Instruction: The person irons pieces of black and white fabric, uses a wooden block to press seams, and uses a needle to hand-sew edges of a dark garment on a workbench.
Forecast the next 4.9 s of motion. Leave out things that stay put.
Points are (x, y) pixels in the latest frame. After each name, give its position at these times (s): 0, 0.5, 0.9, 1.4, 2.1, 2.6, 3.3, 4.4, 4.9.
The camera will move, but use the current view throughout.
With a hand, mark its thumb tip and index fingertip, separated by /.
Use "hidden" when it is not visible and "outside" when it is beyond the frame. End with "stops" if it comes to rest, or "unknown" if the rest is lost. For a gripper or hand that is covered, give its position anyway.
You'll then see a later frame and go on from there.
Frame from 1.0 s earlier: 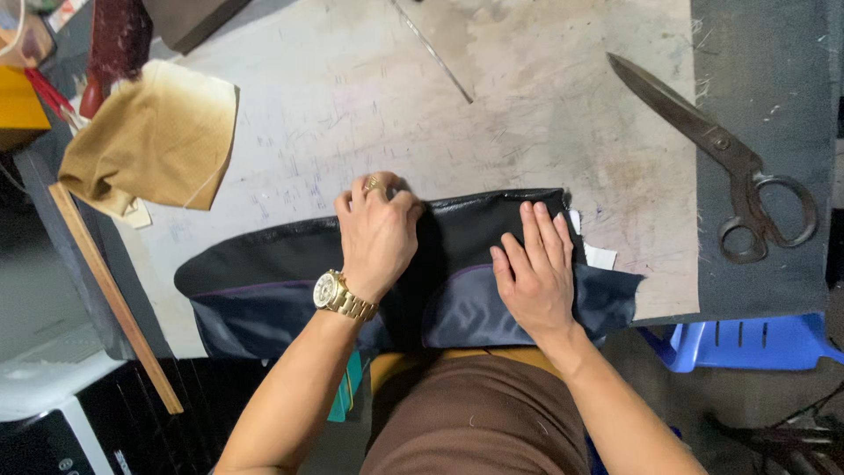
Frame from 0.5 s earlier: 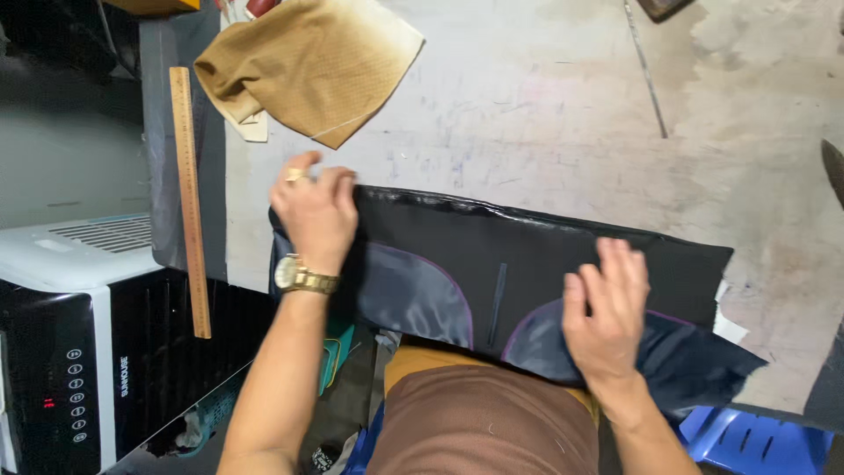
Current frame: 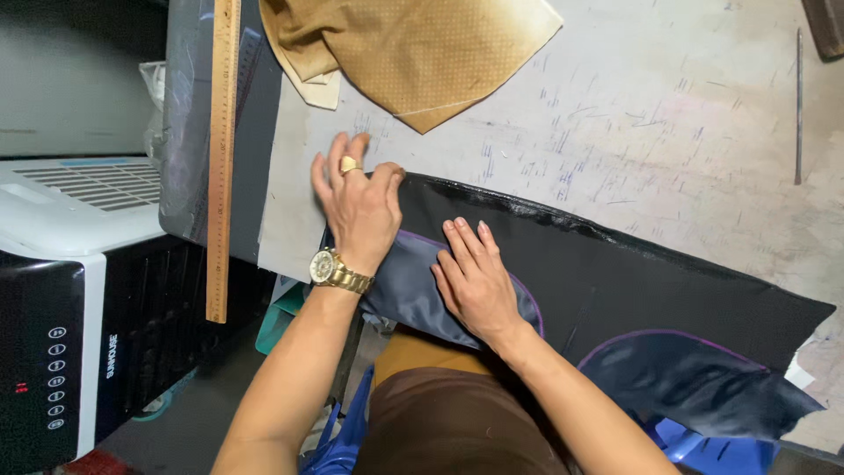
left hand: (405, 178)/(404, 181) (341, 179)/(338, 179) (329, 173)/(328, 175) (323, 197)/(322, 197) (322, 195)/(323, 199) (341, 181)/(341, 184) (338, 182)/(344, 186) (317, 182)/(318, 183) (353, 183)/(354, 185)
right hand: (430, 267)/(437, 253) (416, 263)/(422, 252) (336, 238)/(337, 218) (337, 239)/(339, 221) (356, 249)/(357, 234) (372, 260)/(373, 246) (340, 247)/(338, 226) (345, 248)/(346, 236) (346, 251)/(339, 232)

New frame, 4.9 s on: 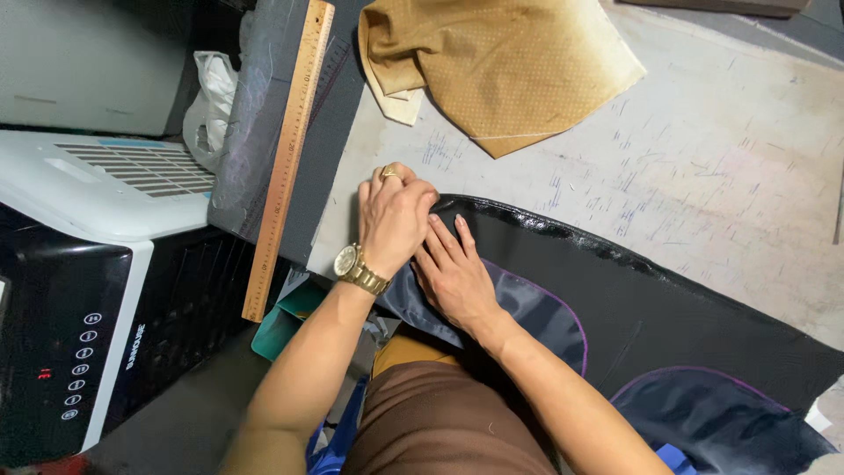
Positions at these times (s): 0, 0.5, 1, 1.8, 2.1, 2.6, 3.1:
left hand: (429, 195)/(428, 197) (446, 190)/(442, 193) (479, 210)/(477, 209) (720, 295)/(721, 293) outside outside outside
right hand: (413, 260)/(411, 241) (431, 268)/(436, 250) (648, 348)/(667, 337) (761, 394)/(779, 385) (781, 402)/(805, 395) (813, 414)/(827, 402) (794, 398)/(807, 382)

